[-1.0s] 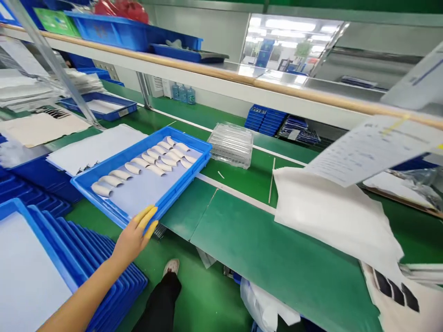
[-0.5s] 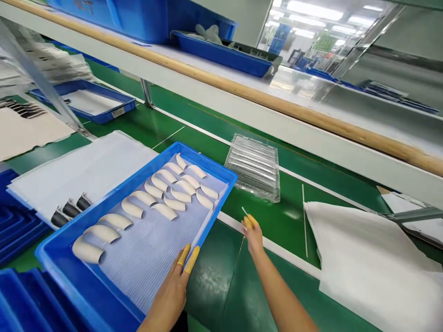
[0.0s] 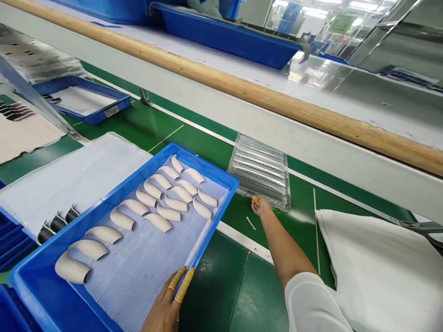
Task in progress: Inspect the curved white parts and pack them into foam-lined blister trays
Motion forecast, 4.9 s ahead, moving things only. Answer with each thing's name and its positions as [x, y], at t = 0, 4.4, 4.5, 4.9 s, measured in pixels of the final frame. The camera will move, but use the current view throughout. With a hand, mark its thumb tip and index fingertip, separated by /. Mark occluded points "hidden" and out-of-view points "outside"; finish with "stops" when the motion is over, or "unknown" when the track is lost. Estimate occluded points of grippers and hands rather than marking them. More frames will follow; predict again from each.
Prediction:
blue plastic tray of parts: [132, 240] [134, 227] stops
left hand: [170, 298]/[189, 274] outside outside/[182, 314] [202, 313]/[195, 279]

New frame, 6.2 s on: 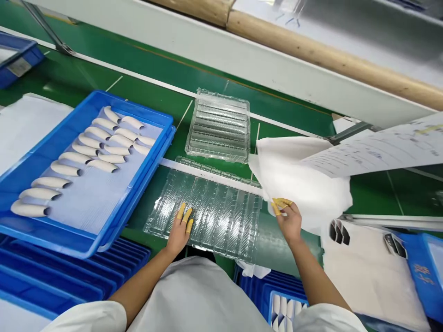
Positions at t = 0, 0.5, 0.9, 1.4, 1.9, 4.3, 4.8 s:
white foam sheet: [301, 184] [218, 228] [193, 205] [185, 201] [195, 200] [214, 212] [214, 212]
pair of curved white shells: [107, 162] [107, 162] [107, 162] [107, 162] [107, 162] [107, 162] [94, 165]
left hand: [190, 219]/[192, 208] [182, 216]/[181, 215] [163, 223]/[162, 212] [154, 228]/[149, 219] [160, 220]/[165, 223] [100, 153]/[97, 153] unknown
right hand: [272, 202]/[270, 199] [186, 224]/[187, 215] [205, 171]/[209, 170] [199, 161]/[208, 157] [174, 186]/[178, 174] unknown

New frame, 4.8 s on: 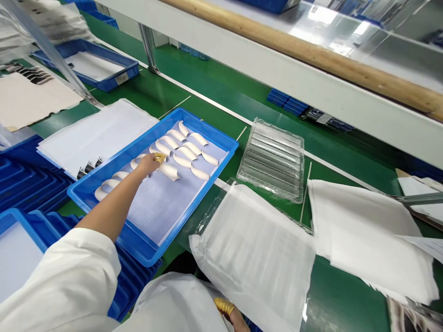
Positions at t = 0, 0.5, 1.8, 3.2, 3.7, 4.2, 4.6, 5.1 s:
pair of curved white shells: [168, 177] [160, 184] outside outside outside hidden hidden hidden

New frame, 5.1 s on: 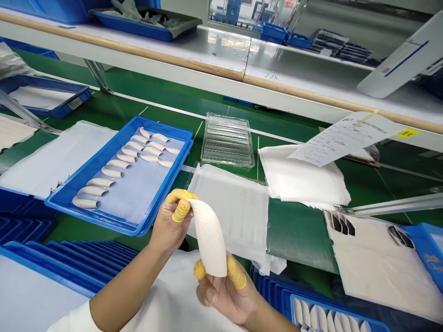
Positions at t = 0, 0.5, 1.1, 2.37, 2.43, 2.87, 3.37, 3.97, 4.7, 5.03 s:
pair of curved white shells: [210, 238] [215, 222] [213, 221] [210, 241] [209, 242] [203, 196] [200, 186] [197, 179] [198, 174] [200, 170]
left hand: [188, 198]/[189, 201] [202, 210]/[203, 188] [211, 216]/[205, 190] [202, 219]/[206, 201] [199, 212]/[203, 206] [200, 170]/[202, 177] unknown
right hand: [229, 258]/[201, 254] [220, 245]/[220, 212] [208, 246]/[219, 211] [222, 248]/[210, 232] [227, 247]/[204, 237] [210, 195]/[192, 197] [179, 207]/[181, 197] [175, 213]/[177, 202] [177, 216]/[177, 205] [177, 217]/[178, 205]

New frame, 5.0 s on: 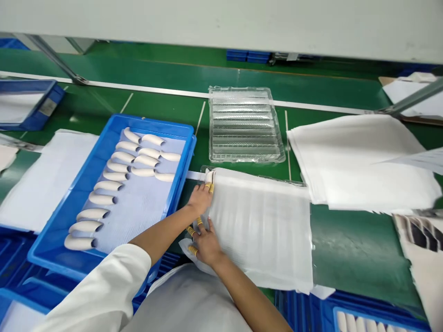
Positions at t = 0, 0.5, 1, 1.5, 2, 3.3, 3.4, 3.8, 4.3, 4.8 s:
pair of curved white shells: [145, 166] [146, 166] [133, 170] [188, 296] outside outside outside outside outside outside
left hand: [212, 194]/[212, 192] [140, 165]/[132, 163] [126, 163]/[120, 170] [180, 287]/[189, 274] outside unknown
right hand: [188, 247]/[188, 228] [204, 242]/[200, 229] [219, 255]/[217, 238] [226, 286]/[234, 273] outside unknown

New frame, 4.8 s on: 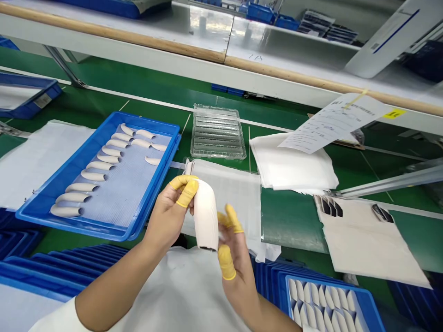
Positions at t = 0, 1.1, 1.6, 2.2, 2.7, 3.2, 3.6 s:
pair of curved white shells: [206, 215] [217, 226] [219, 226] [211, 219] [211, 234] [211, 233] [215, 218]
left hand: [199, 178]/[197, 183] [225, 198]/[215, 207] [227, 204]/[215, 209] [209, 187]/[206, 191] unknown
right hand: [225, 246]/[231, 207] [228, 280]/[219, 287] [229, 275]/[222, 286] [237, 249]/[245, 231] [227, 255]/[189, 241] [226, 257]/[200, 238] [211, 252]/[225, 212]

